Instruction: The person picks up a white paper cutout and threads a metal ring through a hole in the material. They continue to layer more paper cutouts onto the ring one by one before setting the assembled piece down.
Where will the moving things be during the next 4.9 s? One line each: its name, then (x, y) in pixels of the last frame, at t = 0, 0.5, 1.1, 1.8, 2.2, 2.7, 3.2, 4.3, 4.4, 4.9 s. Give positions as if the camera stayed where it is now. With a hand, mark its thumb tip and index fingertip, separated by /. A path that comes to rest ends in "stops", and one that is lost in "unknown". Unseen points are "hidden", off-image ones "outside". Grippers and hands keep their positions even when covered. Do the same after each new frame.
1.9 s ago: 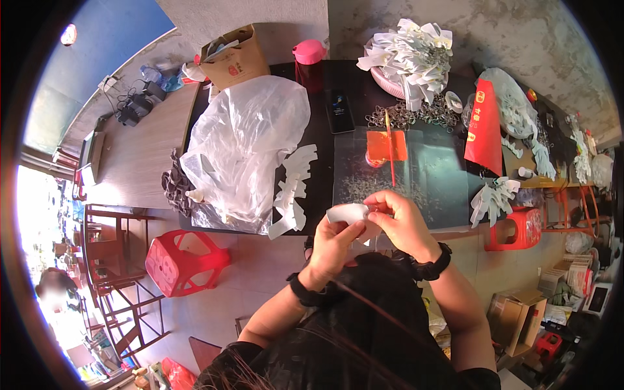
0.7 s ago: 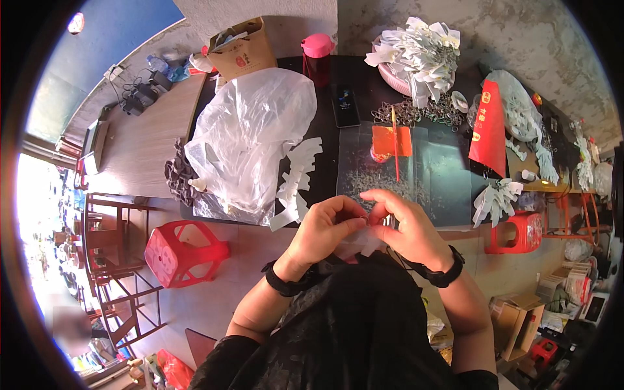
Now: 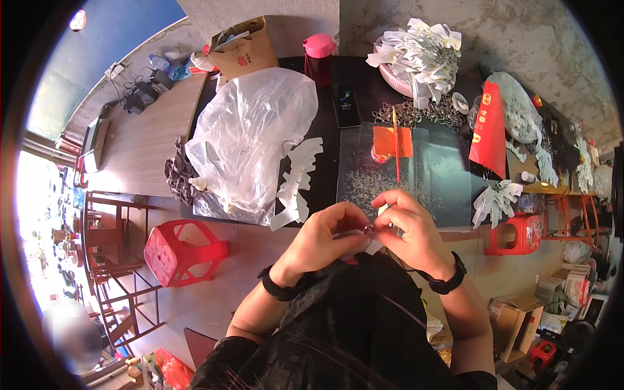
white paper cutout with metal rings: (371, 240) (380, 188) (369, 205) (341, 206) (357, 215) (346, 193) (348, 193) (356, 191) (359, 193) (363, 199)
left hand: (363, 238)/(365, 225) (366, 235)/(357, 225) (343, 234)/(341, 228) (356, 230)/(352, 228) (359, 233)/(348, 217) (360, 227)/(352, 216) (364, 223)/(359, 212) (371, 227)/(364, 214) (369, 229)/(364, 215) (371, 232)/(364, 220)
right hand: (377, 234)/(381, 224) (391, 223)/(390, 209) (375, 229)/(386, 214) (369, 230)/(376, 223) (374, 231)/(380, 225) (374, 227)/(377, 220) (376, 217)/(379, 214) (378, 220)/(382, 219) (377, 221)/(382, 216) (378, 227)/(391, 215)

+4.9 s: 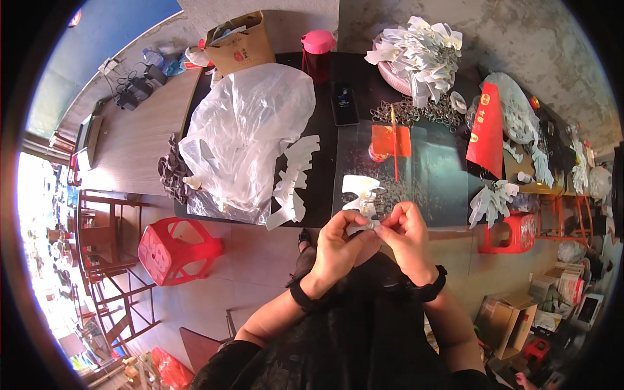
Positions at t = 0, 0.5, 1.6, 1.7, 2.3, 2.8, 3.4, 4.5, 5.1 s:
white paper cutout with metal rings: (364, 199) (364, 203) (367, 196) (368, 195) (365, 205) (369, 207) (388, 206) (362, 208) (395, 234)
left hand: (371, 232)/(364, 221) (366, 232)/(354, 220) (377, 251)/(358, 237) (377, 252)/(358, 237) (376, 254)/(358, 241) (381, 253)/(357, 232) (345, 228)/(334, 215) (384, 241)/(378, 230) (372, 211)/(373, 202)
right hand: (378, 227)/(392, 216) (379, 233)/(384, 212) (386, 249)/(399, 235) (386, 249)/(399, 235) (385, 250)/(399, 234) (390, 249)/(403, 228) (417, 233)/(421, 206) (387, 232)/(391, 200) (431, 238)/(420, 229)

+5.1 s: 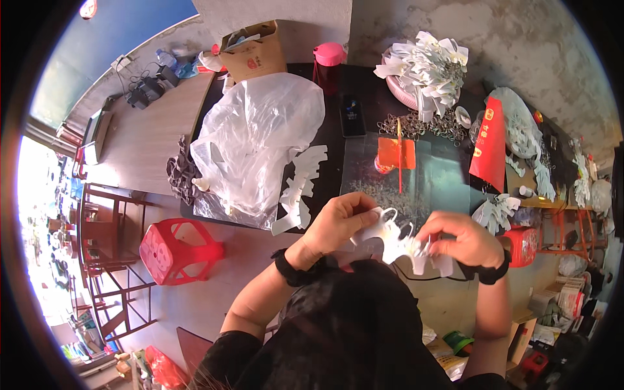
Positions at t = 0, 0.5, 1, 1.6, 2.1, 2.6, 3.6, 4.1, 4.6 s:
white paper cutout with metal rings: (398, 242) (387, 230) (387, 233) (380, 204) (388, 197) (383, 209) (391, 202) (398, 203) (397, 199)
left hand: (376, 219)/(377, 211) (378, 222)/(378, 212) (382, 226)/(384, 211) (376, 212)/(362, 203) (384, 221)/(373, 209) (378, 219)/(372, 212) stops
right hand: (433, 246)/(422, 238) (405, 220)/(408, 211) (404, 222)/(408, 219) (400, 212)/(404, 206) (397, 217)/(398, 210) (397, 219)/(399, 214) (388, 221)/(392, 215) stops

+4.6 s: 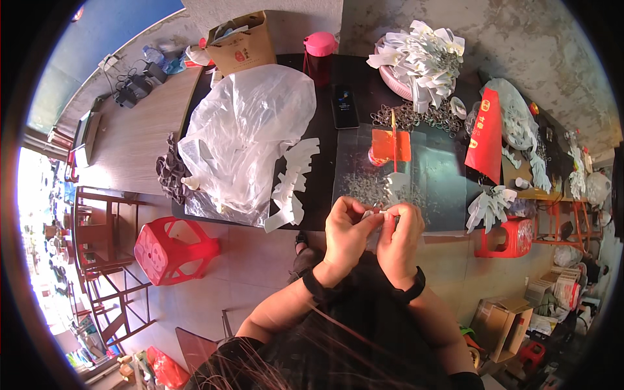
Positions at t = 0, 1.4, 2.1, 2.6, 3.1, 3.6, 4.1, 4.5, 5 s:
white paper cutout with metal rings: (392, 195) (370, 229) (375, 230) (377, 230) (380, 187) (363, 188) (367, 181) (368, 177) (361, 178)
left hand: (379, 214)/(361, 210) (368, 214)/(367, 212) (375, 223)/(370, 205) (374, 218)/(373, 206) (371, 208)/(358, 200) (373, 216)/(354, 209) (369, 206)/(352, 203) (368, 203)/(352, 199) (368, 201)/(351, 197)
right hand: (387, 216)/(390, 214) (391, 219)/(391, 216) (387, 223)/(389, 220) (392, 211)/(390, 198) (388, 218)/(393, 212) (389, 216)/(392, 213) (377, 214)/(378, 209) (376, 211)/(375, 206) (377, 208)/(376, 201)

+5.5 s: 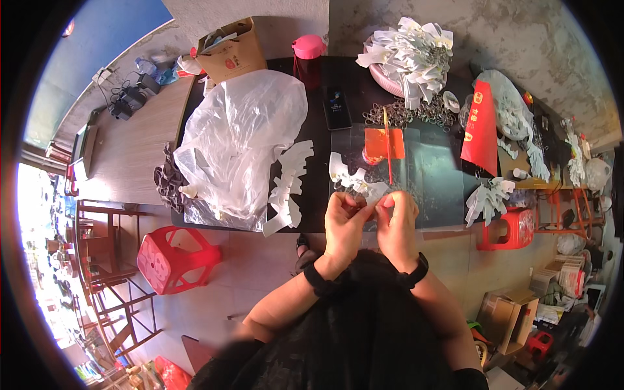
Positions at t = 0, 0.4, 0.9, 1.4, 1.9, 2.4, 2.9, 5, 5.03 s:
white paper cutout with metal rings: (357, 181) (359, 183) (362, 182) (363, 192) (365, 194) (380, 191) (354, 191) hidden hidden
left hand: (369, 205)/(353, 203) (365, 205)/(351, 202) (364, 205)/(346, 200) (367, 214)/(351, 207) (373, 213)/(355, 207) (374, 218)/(364, 207) (373, 225)/(361, 200) (437, 247)/(440, 238) (417, 267)/(419, 262)
right hand: (382, 208)/(385, 205) (380, 205)/(394, 188) (378, 208)/(386, 188) (381, 215)/(384, 194) (395, 214)/(388, 195) (389, 219)/(399, 185) (400, 229)/(413, 198) (430, 313)/(427, 308) (417, 328)/(415, 323)

